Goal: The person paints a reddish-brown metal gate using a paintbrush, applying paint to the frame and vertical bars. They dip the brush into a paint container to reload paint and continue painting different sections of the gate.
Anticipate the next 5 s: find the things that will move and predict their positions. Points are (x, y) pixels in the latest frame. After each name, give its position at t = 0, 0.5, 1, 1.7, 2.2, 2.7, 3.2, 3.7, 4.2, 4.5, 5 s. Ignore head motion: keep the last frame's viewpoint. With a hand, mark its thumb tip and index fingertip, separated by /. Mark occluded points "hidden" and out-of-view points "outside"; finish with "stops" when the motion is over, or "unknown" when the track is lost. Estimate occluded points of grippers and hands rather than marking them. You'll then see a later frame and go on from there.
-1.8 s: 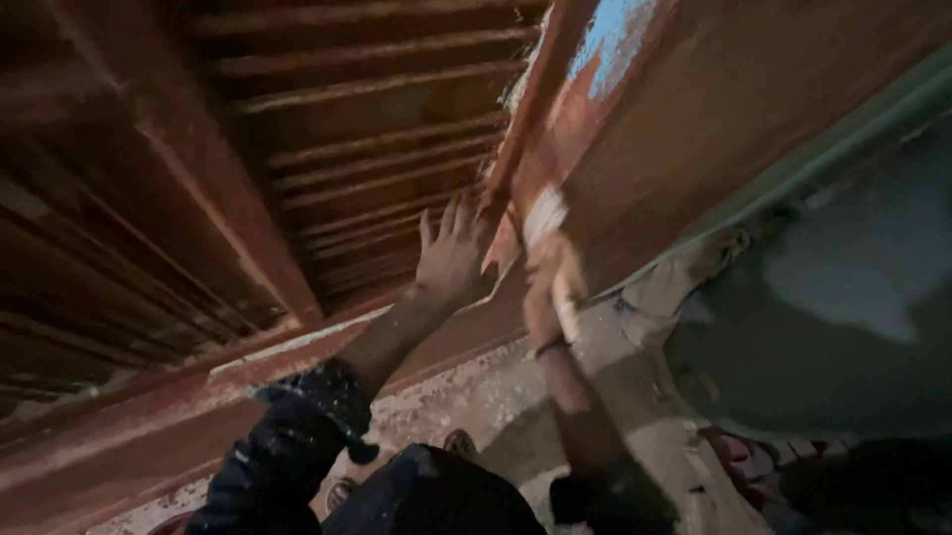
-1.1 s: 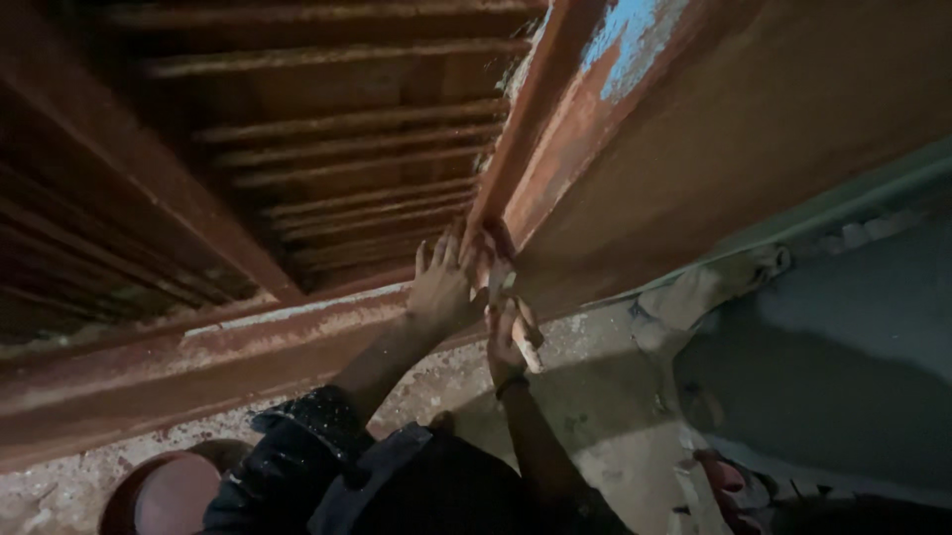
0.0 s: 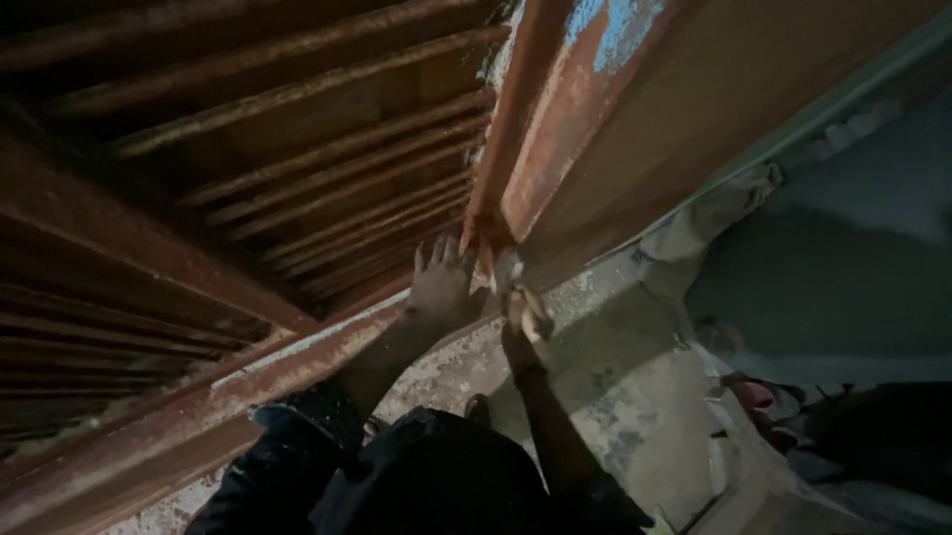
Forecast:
wide wooden-handled paintbrush: (510, 276) (509, 270) (495, 283) (485, 287) (480, 300) (474, 303) (474, 287) (486, 272) (488, 285) (486, 278) (473, 299)
left hand: (482, 289)/(471, 239) (476, 311)/(468, 261) (465, 319)/(459, 269) (468, 316)/(458, 267) (475, 318)/(459, 266) (456, 314)/(452, 269) (456, 318)/(444, 267) (452, 318)/(446, 265) (448, 322)/(448, 267) (457, 318)/(454, 264) (451, 319)/(447, 270)
right hand: (512, 295)/(517, 284) (520, 299)/(516, 286) (499, 302)/(489, 288) (492, 303)/(487, 289) (494, 314)/(490, 299) (490, 315)/(485, 303) (489, 305)/(485, 297) (486, 307)/(487, 290) (495, 297)/(492, 286) (496, 300)/(481, 284) (487, 308)/(479, 292)

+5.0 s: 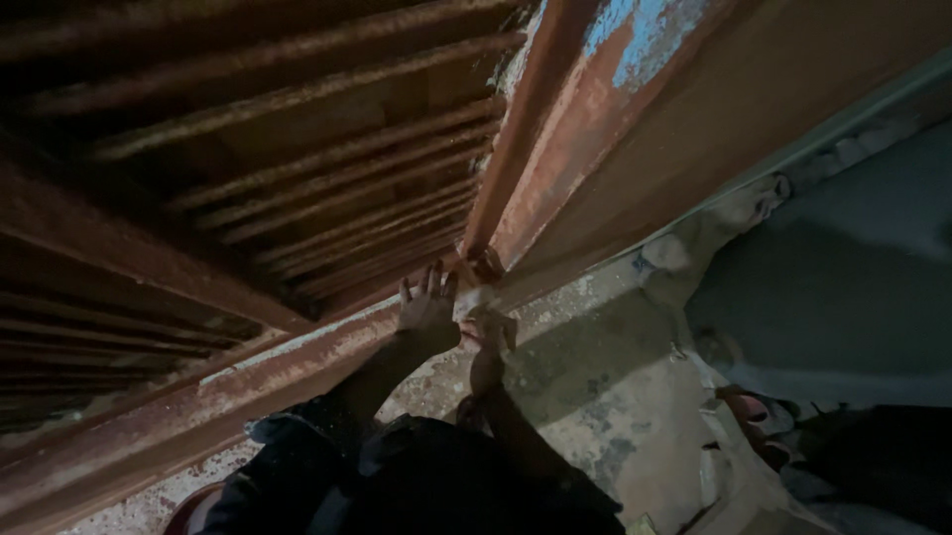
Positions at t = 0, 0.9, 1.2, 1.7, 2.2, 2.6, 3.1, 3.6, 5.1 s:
wide wooden-handled paintbrush: (476, 302) (491, 280) (509, 269) (524, 245) (518, 239) (500, 267) (502, 270) (507, 267) (504, 250)
left hand: (454, 323)/(451, 272) (456, 315)/(455, 253) (463, 298)/(451, 224) (451, 307)/(449, 239) (456, 302)/(449, 239) (460, 302)/(447, 238) (466, 299)/(452, 239) (469, 299)/(454, 235) (457, 300)/(446, 243)
right hand: (490, 312)/(483, 295) (502, 296)/(505, 282) (525, 322)/(527, 298) (536, 301)/(543, 273) (538, 293)/(540, 261) (520, 290)/(519, 267) (515, 285)/(508, 263) (528, 284)/(530, 266) (521, 299)/(522, 274)

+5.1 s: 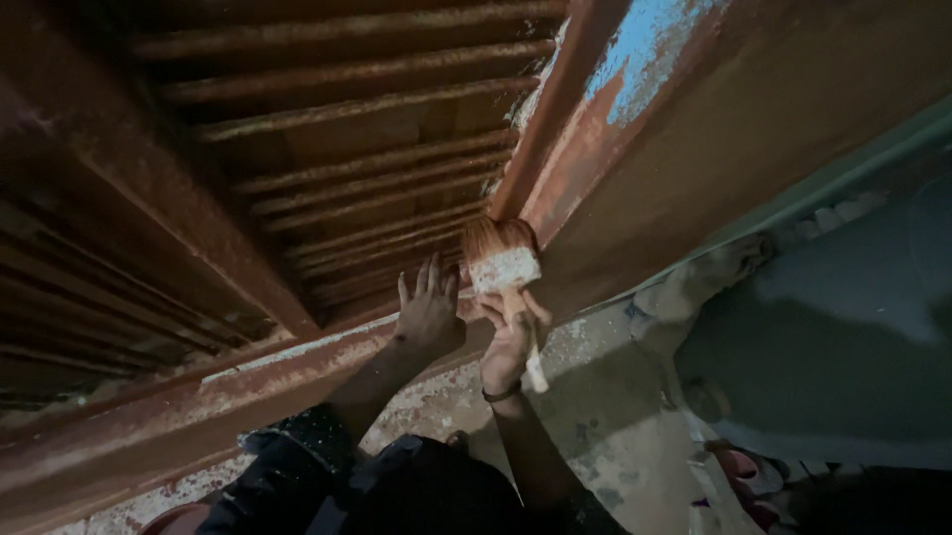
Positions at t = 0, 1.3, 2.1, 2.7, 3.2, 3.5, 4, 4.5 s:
wide wooden-handled paintbrush: (506, 276) (505, 294) (524, 259) (527, 250) (515, 258) (506, 276) (500, 261) (496, 252)
left hand: (458, 323)/(451, 268) (471, 310)/(462, 258) (463, 313)/(458, 260) (462, 317)/(459, 263) (456, 317)/(451, 262) (460, 311)/(447, 261) (449, 314)/(436, 263) (446, 314)/(432, 262)
right hand: (519, 324)/(521, 301) (519, 318)/(523, 301) (534, 311)/(541, 287) (546, 304)/(545, 279) (543, 300)/(539, 272) (535, 312)/(533, 287) (533, 305)/(530, 277) (529, 294)/(522, 265)

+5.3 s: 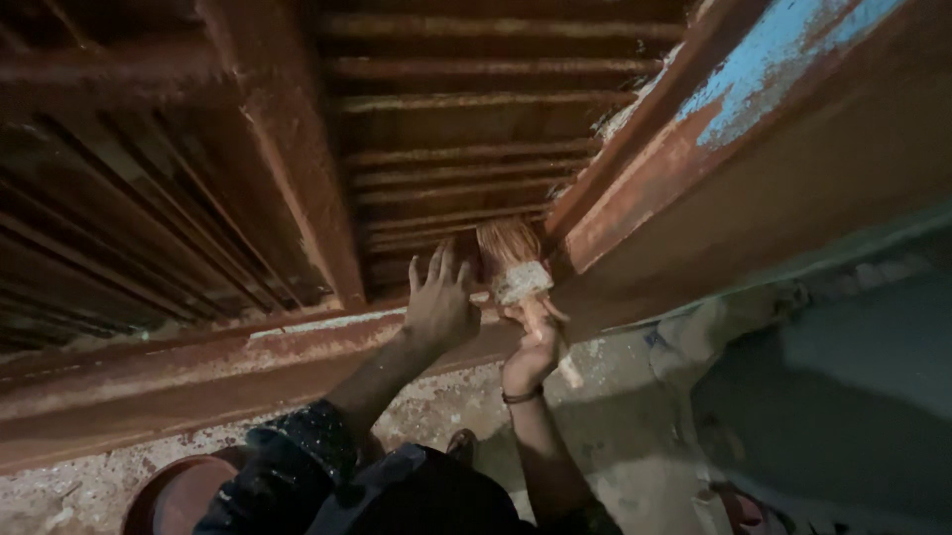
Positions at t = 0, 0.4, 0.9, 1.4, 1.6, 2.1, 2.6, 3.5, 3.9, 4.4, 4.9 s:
wide wooden-handled paintbrush: (524, 287) (532, 282) (542, 270) (525, 260) (505, 280) (515, 263) (534, 256) (531, 289) (535, 266) (514, 257) (507, 253)
left hand: (474, 310)/(465, 260) (484, 305)/(474, 256) (489, 309)/(485, 265) (468, 311)/(456, 255) (459, 312)/(448, 255) (461, 315)/(450, 259) (472, 312)/(462, 258) (487, 313)/(483, 260) (495, 301)/(484, 248) (477, 313)/(457, 257) (453, 315)/(441, 267)
right hand: (549, 315)/(543, 293) (557, 316)/(551, 294) (565, 320)/(567, 295) (553, 299)/(549, 278) (528, 316)/(526, 295) (542, 306)/(543, 282) (557, 304)/(557, 276) (555, 312)/(538, 292) (562, 300)/(559, 279) (546, 297)/(537, 269) (532, 284)/(514, 268)

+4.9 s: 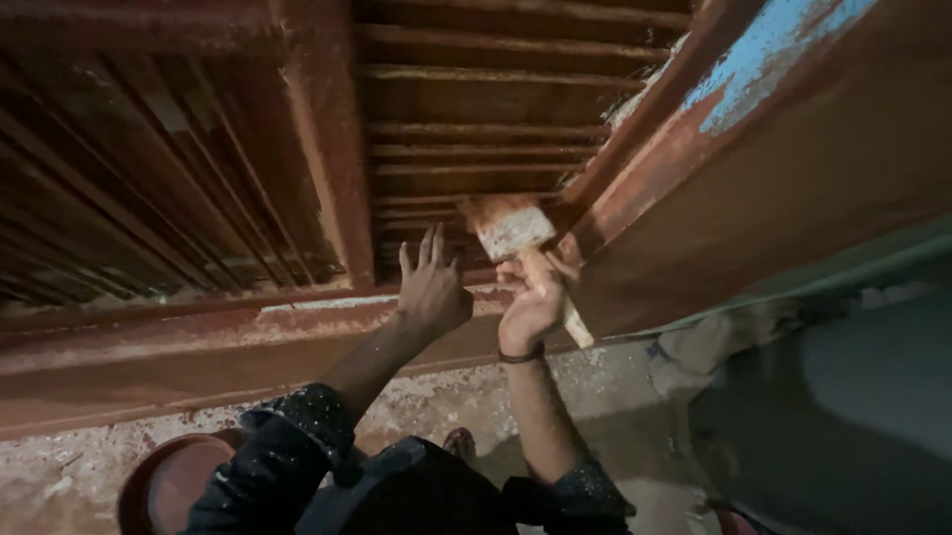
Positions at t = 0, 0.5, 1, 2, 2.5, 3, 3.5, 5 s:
wide wooden-handled paintbrush: (519, 241) (508, 269) (487, 286) (486, 257) (490, 246) (474, 250) (462, 277) (525, 282)
left hand: (465, 298)/(455, 252) (454, 297)/(449, 248) (453, 300)/(446, 257) (434, 297)/(423, 237) (432, 301)/(421, 243) (414, 308)/(408, 250) (406, 310)/(402, 259) (475, 307)/(475, 257)
right hand: (543, 271)/(526, 257) (536, 297)/(527, 280) (512, 307)/(506, 291) (512, 294)/(517, 274) (520, 293)/(503, 265) (505, 295)/(487, 272) (493, 311)/(474, 287) (547, 311)/(537, 289)

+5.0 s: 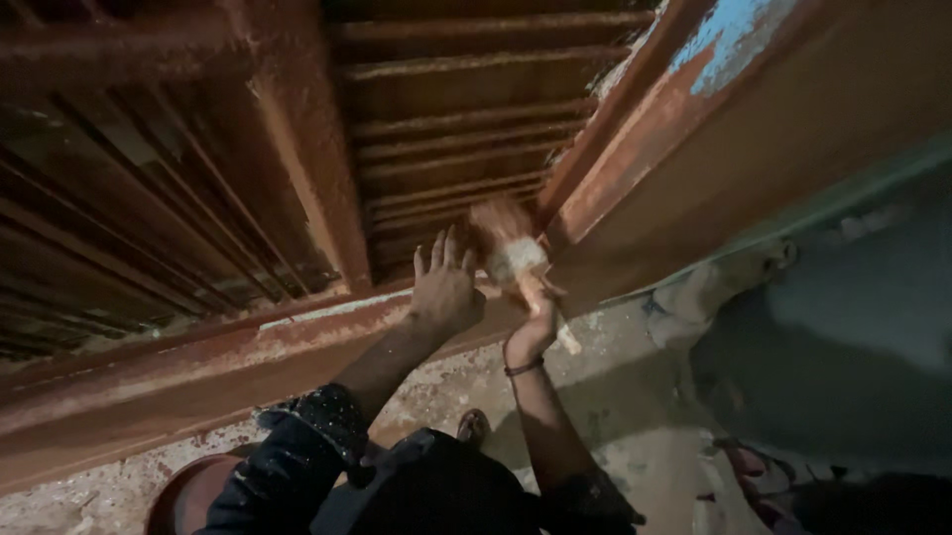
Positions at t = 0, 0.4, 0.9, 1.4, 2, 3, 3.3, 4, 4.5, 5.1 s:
wide wooden-handled paintbrush: (521, 262) (555, 226) (517, 276) (532, 256) (565, 238) (537, 254) (541, 226) (515, 258) (511, 246) (513, 242)
left hand: (474, 294)/(467, 244) (493, 288)/(488, 238) (495, 308)/(487, 259) (490, 306)/(491, 256) (511, 276)/(506, 232) (494, 278)/(483, 228) (494, 269)/(480, 219) (471, 275)/(457, 226) (465, 276)/(450, 225) (458, 277)/(442, 222)
right hand: (546, 288)/(533, 267) (585, 268)/(582, 247) (535, 271)/(520, 267) (554, 283)/(545, 265) (595, 281)/(592, 257) (568, 279)/(559, 258) (575, 269)/(571, 243) (546, 283)/(537, 259) (541, 280)/(535, 253) (544, 269)/(535, 246)

